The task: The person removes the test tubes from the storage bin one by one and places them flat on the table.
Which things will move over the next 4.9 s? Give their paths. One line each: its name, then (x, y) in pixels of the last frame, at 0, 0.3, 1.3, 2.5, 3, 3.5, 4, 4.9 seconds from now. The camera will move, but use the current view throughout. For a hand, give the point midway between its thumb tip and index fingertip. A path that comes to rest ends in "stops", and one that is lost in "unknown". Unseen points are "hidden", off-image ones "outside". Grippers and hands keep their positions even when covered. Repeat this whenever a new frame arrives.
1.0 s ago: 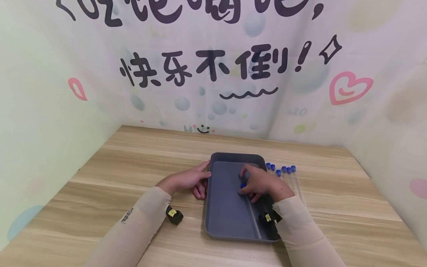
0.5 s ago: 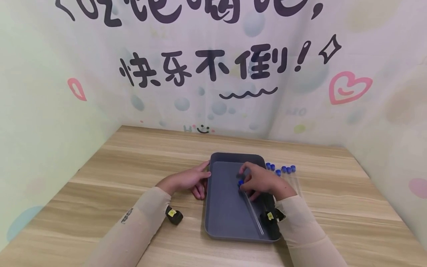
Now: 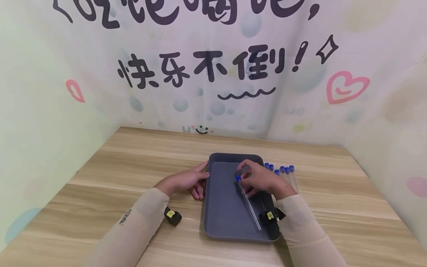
clear test tube with blue cap: (249, 204) (249, 201) (249, 181) (293, 184) (304, 187) (305, 191) (304, 192) (303, 194)
right hand: (238, 176) (237, 173) (246, 152) (290, 154) (300, 162) (299, 169) (297, 172) (295, 167)

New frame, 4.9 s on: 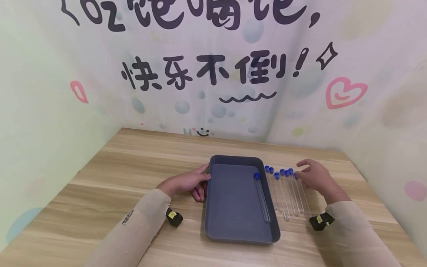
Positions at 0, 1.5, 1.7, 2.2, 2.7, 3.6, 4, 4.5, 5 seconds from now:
clear test tube with blue cap: (262, 199) (260, 199) (258, 199) (247, 195) (236, 196) (238, 198) (241, 192) (260, 187) hidden
right hand: (295, 170) (245, 165) (244, 165) (241, 163) (229, 172) (229, 177) (233, 172) (252, 164) unknown

